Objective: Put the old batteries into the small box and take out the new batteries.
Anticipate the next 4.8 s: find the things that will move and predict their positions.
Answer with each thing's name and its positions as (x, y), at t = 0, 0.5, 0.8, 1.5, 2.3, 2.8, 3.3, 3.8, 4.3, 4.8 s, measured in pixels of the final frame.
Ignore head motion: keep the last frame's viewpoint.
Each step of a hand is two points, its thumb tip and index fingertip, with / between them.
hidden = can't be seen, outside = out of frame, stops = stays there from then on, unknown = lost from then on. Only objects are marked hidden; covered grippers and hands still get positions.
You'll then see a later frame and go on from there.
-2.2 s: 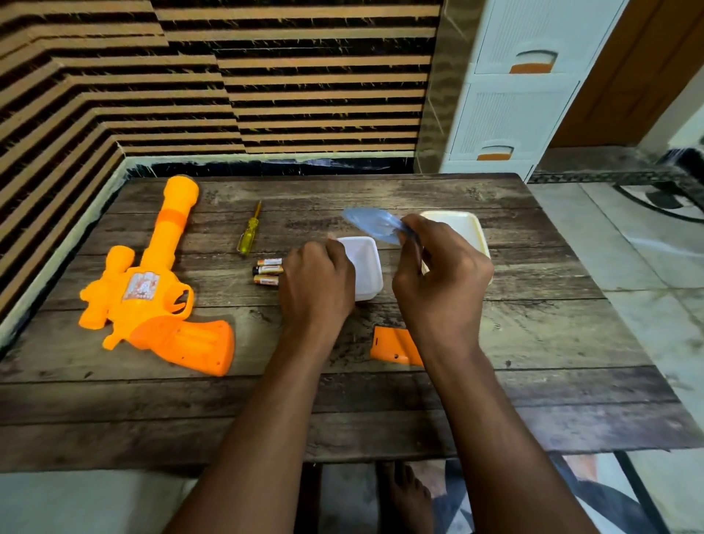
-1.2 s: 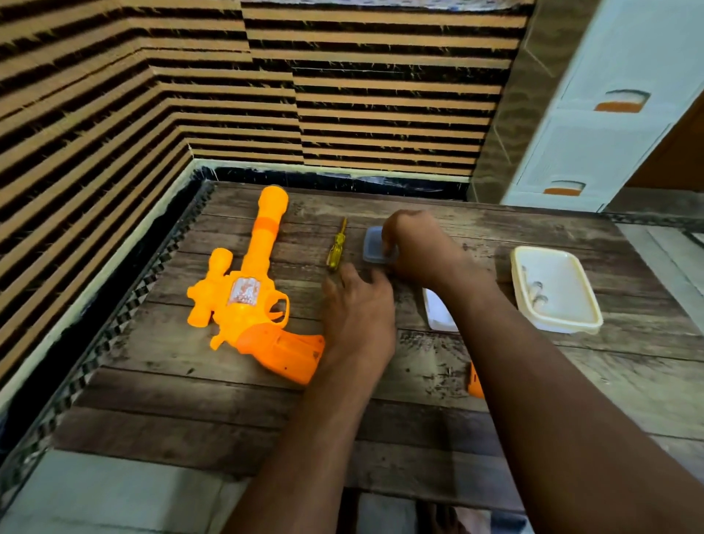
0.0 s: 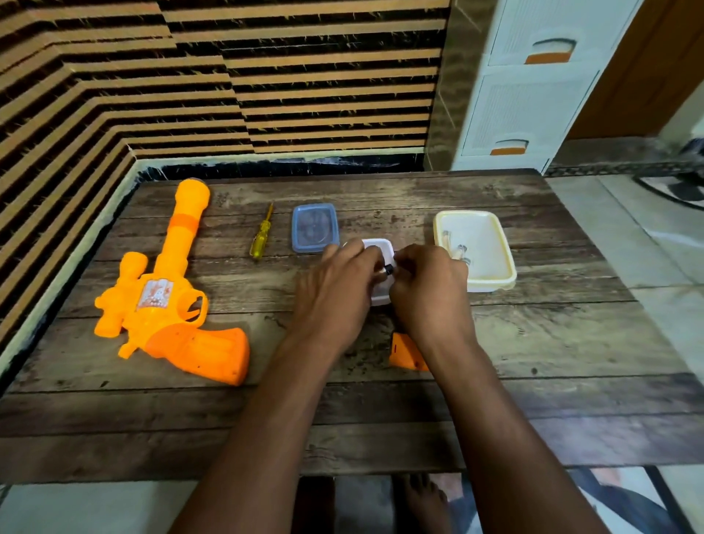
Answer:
small blue lid: (315, 227) (315, 227) (315, 227) (315, 227) (315, 227) (311, 239) (315, 254) (330, 246) (349, 256) (360, 265)
small white box: (378, 271) (385, 276) (383, 272) (387, 276) (367, 272) (367, 272) (367, 271) (363, 269) (373, 270) (360, 275)
bunch of old batteries: (385, 270) (382, 280) (381, 284) (386, 285) (366, 279) (366, 279) (366, 279) (366, 279) (364, 277) (361, 276)
left hand: (379, 266)/(378, 263) (366, 264)/(391, 234) (361, 273)/(384, 229) (364, 274)/(396, 216) (336, 256)/(338, 232) (335, 278)/(322, 246) (333, 274)/(313, 272) (356, 274)/(339, 264) (369, 282)/(347, 252) (338, 262)/(331, 247)
right hand: (413, 273)/(396, 271) (406, 267)/(392, 262) (406, 267)/(393, 257) (406, 266)/(392, 261) (400, 271)/(390, 262) (402, 267)/(394, 254) (397, 265)/(392, 257) (406, 270)/(384, 262) (399, 268)/(379, 265) (377, 269)/(387, 255)

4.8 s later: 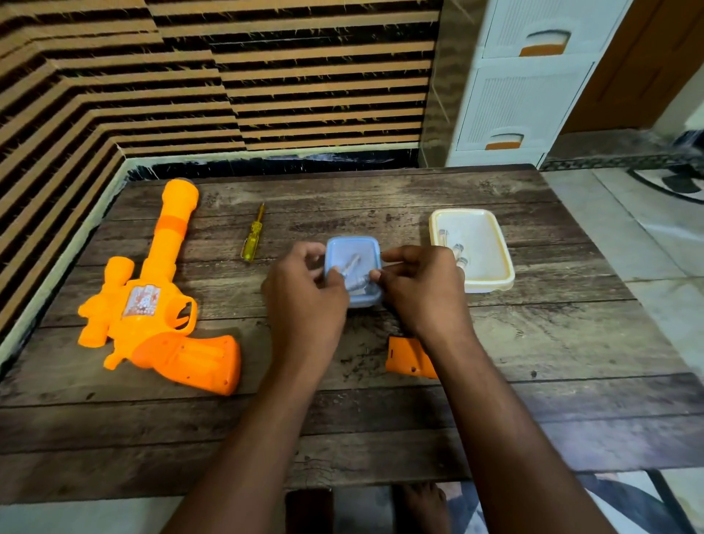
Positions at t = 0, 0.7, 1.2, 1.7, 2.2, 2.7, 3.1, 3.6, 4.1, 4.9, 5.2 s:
small blue lid: (353, 269) (336, 262) (347, 261) (365, 231) (376, 232) stops
small white box: (354, 276) (339, 271) (351, 269) (366, 238) (376, 238) stops
bunch of old batteries: (355, 277) (342, 284) (358, 285) (364, 248) (374, 240) stops
large white box: (472, 253) (472, 253) (472, 253) (472, 253) (472, 253) (448, 218) (307, 229) (281, 241) (290, 236) (291, 256) (302, 258)
translucent beige lid: (472, 247) (472, 247) (472, 247) (472, 247) (472, 247) (454, 211) (323, 219) (287, 223) (290, 203) (329, 209) (392, 184)
AA battery: hidden hidden hidden hidden hidden hidden hidden hidden hidden (299, 256) (319, 261)
left hand: (331, 264)/(324, 248) (297, 222)/(318, 252) (310, 222)/(329, 252) (363, 264)/(356, 236) (370, 258)/(356, 225) (343, 234)/(346, 228) (302, 213)/(348, 215) (257, 218)/(318, 224) (267, 209)/(320, 221) (266, 226)/(314, 243) (282, 234)/(333, 254)
right hand: (372, 271)/(381, 256) (368, 226)/(367, 280) (361, 231)/(364, 271) (392, 231)/(384, 252) (419, 264)/(442, 234) (423, 244)/(454, 209) (330, 267)/(346, 220) (328, 264)/(329, 231) (338, 246)/(329, 219) (403, 232)/(385, 207) (457, 204)/(455, 193)

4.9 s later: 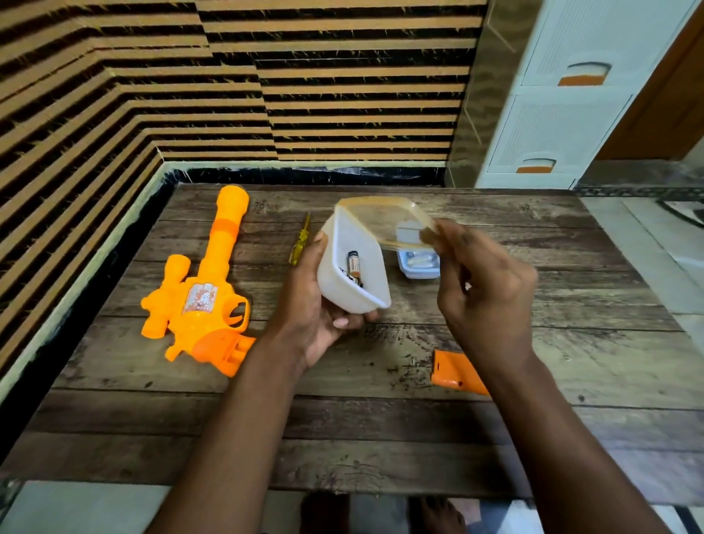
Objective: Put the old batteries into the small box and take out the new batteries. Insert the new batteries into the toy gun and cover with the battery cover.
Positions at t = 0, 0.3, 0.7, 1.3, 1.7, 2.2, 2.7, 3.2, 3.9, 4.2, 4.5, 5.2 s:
large white box: (354, 264) (369, 267) (386, 266) (435, 253) (496, 253) (507, 294) (520, 298) (516, 301) (511, 305) stops
translucent beige lid: (391, 222) (451, 202) (482, 241) (474, 236) stops
AA battery: (353, 265) (374, 271) (390, 271) (466, 274) (515, 276) (575, 278) (578, 264) (482, 262) (290, 331) (275, 341) (273, 346) (296, 292)
AA battery: hidden (358, 279) (373, 279) (456, 286) (510, 291) (575, 297) (574, 290) (504, 295) hidden hidden hidden hidden
AA battery: hidden (371, 296) (386, 298) (463, 302) (512, 305) (570, 308) (573, 304) hidden hidden hidden hidden hidden
orange toy gun: (207, 304) (207, 304) (207, 304) (207, 304) (207, 304) (207, 304) (207, 304) (207, 304) (207, 304) (209, 296) (212, 292) (219, 289)
left hand: (326, 235)/(366, 253) (340, 243)/(387, 266) (355, 244)/(403, 265) (422, 216)/(426, 224) (489, 221)/(460, 202) (473, 279)/(474, 279) (500, 288)/(481, 306) (426, 269)/(428, 281) (238, 315)/(163, 324) (242, 297)/(185, 322) (242, 293)/(189, 312) (245, 289)/(199, 310)
right hand: (458, 249)/(443, 224) (514, 225)/(511, 214) (515, 268)/(503, 251) (454, 240)/(428, 246) (483, 265)/(456, 248) (568, 272)/(567, 262) (573, 268)/(560, 240) (484, 254)/(480, 262) (279, 325)/(288, 340) (260, 324)/(279, 340) (259, 334)/(268, 333) (273, 303)/(280, 276)

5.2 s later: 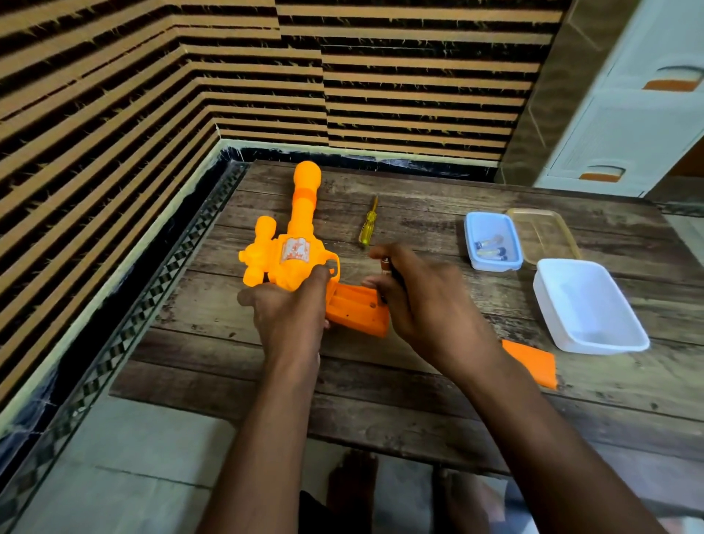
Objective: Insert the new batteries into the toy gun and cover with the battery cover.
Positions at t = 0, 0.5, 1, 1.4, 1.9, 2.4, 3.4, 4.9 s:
AA battery: (386, 265) (371, 274) (357, 283) (346, 290) (341, 291) (340, 292) (342, 297) hidden
AA battery: hidden hidden hidden hidden (436, 296) (433, 279) (390, 267) (364, 300)
left hand: (328, 259)/(280, 275) (328, 260)/(282, 277) (326, 263)/(289, 280) (327, 260)/(304, 274) (326, 261)/(301, 278) (325, 260)/(302, 275) (327, 261)/(305, 273) (335, 262)/(308, 277)
right hand: (369, 272)/(368, 249) (357, 299)/(348, 287) (359, 300)/(365, 299) (355, 282)/(363, 271) (425, 298)/(418, 276) (436, 250)/(429, 266) (402, 268)/(390, 262) (371, 295)/(396, 311)

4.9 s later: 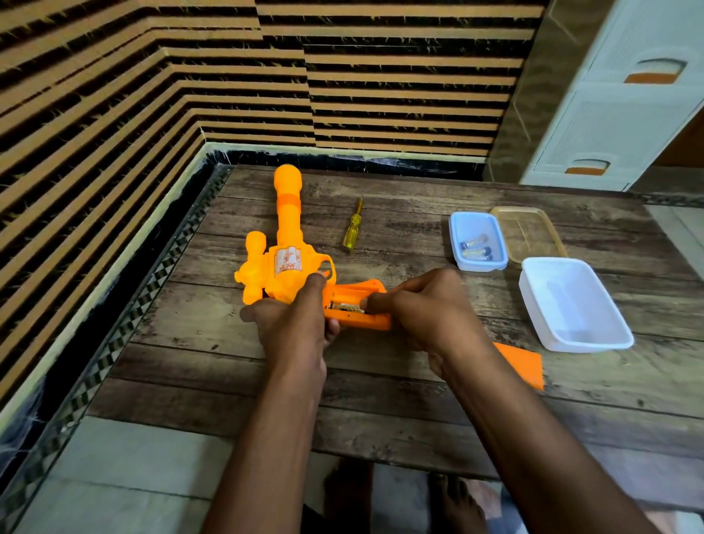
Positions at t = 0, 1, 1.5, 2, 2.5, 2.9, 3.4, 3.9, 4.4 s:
AA battery: (349, 306) (351, 306) (357, 310) (349, 311) (358, 316) (352, 311) (363, 320) (362, 316) (358, 316)
AA battery: hidden (413, 256) (367, 279) (351, 295) (351, 299) (350, 302) (366, 310) stops
orange toy gun: (293, 266) (293, 266) (296, 266) (298, 265) (302, 265) (301, 266) (308, 274) stops
orange battery cover: (523, 364) (523, 364) (523, 364) (523, 364) (523, 364) (523, 364) (523, 364) (524, 400) (422, 340)
left hand: (318, 269)/(292, 284) (318, 271)/(292, 286) (328, 265)/(301, 279) (314, 269)/(306, 273) (312, 269)/(299, 272) (314, 268)/(301, 270) (323, 275)/(315, 283) (323, 273)/(314, 284) (325, 274)/(305, 283)
right hand: (355, 301)/(382, 317) (411, 262)/(403, 245) (368, 275)/(362, 256) (362, 296)/(341, 287) (354, 295)/(346, 287) (355, 295)/(351, 285) (501, 350)/(492, 321) (514, 355)/(506, 337) (390, 319)/(385, 300)

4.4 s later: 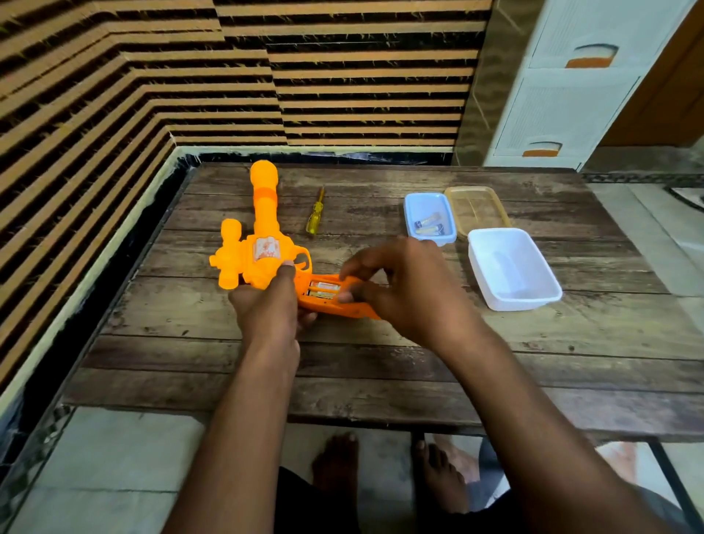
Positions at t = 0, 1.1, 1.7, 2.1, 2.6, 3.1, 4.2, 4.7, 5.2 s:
orange battery cover: (357, 295) (320, 290) (325, 294) (331, 286) (329, 285) (342, 286) stops
left hand: (286, 257)/(269, 267) (296, 251)/(280, 255) (292, 251)/(283, 258) (294, 253)/(284, 259) (301, 259)/(288, 265) (320, 270)/(294, 271) (321, 272)/(295, 275) (322, 272)/(297, 273) (323, 270)/(299, 268)
right hand: (343, 289)/(338, 273) (314, 310)/(321, 293) (322, 315)/(324, 291) (332, 307)/(330, 285) (347, 304)/(342, 286) (437, 281)/(409, 275) (438, 308)/(418, 313) (437, 304)/(421, 317) (365, 280)/(351, 284)

